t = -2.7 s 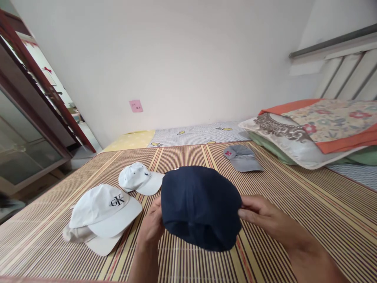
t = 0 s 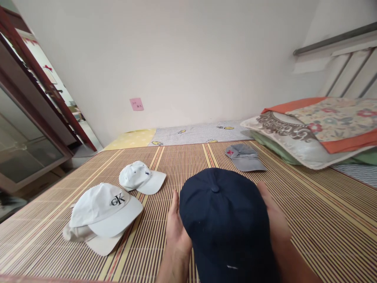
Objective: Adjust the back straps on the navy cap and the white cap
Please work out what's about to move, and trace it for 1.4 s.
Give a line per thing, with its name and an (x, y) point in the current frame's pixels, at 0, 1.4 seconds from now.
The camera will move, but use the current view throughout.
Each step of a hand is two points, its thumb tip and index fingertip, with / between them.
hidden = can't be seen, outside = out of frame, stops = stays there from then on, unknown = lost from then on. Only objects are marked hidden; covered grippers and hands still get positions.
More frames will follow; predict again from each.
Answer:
right hand: (254, 181)/(229, 184) (234, 184)/(225, 186)

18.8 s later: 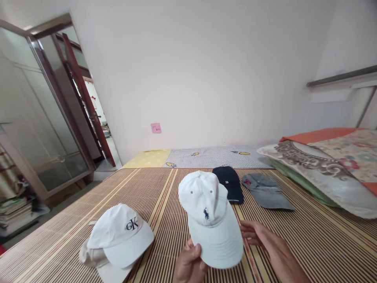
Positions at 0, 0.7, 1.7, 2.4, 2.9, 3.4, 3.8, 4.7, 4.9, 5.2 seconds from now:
white cap with polo logo: (209, 218) (235, 243) (229, 249) (221, 238) (223, 258) (220, 260) (227, 255) (224, 250) (229, 254) (230, 253)
left hand: (200, 244)/(204, 235) (211, 249)/(217, 232) (207, 240)/(208, 236) (196, 237)/(196, 228) (192, 239)/(198, 245) (201, 239)/(199, 237) (200, 235)/(197, 223) (221, 279)/(224, 271) (216, 266)/(220, 259) (216, 253)/(215, 260)
right hand: (253, 227)/(240, 224) (249, 222)/(238, 222) (242, 224)/(232, 222) (250, 234)/(241, 220) (247, 242)/(242, 250) (235, 250)/(231, 235) (247, 239)/(237, 231) outside (253, 282)/(245, 279) (252, 271)/(239, 250)

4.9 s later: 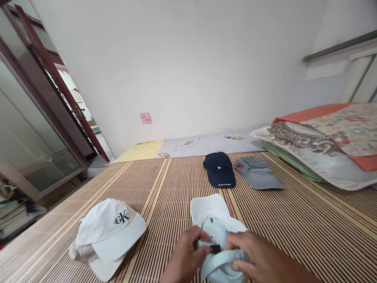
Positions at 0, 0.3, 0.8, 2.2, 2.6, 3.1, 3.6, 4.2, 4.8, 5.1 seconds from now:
white cap with polo logo: (218, 238) (218, 239) (221, 242) (219, 245) (222, 246) (221, 247) (222, 247) (222, 248) stops
left hand: (206, 251)/(210, 243) (204, 240)/(203, 246) (200, 234)/(199, 240) (204, 242)/(204, 249) (202, 239)/(204, 249) (206, 241)/(205, 248) (205, 239)/(207, 253) (210, 243)/(208, 254) (212, 244)/(210, 257) (212, 245)/(212, 254)
right hand: (240, 263)/(233, 261) (238, 255)/(226, 235) (234, 228)/(231, 236) (214, 245)/(216, 253) (222, 229)/(219, 235) (219, 237)/(218, 246) (221, 242)/(219, 246) (221, 244)/(225, 252) (222, 244)/(225, 250) (220, 242)/(222, 247)

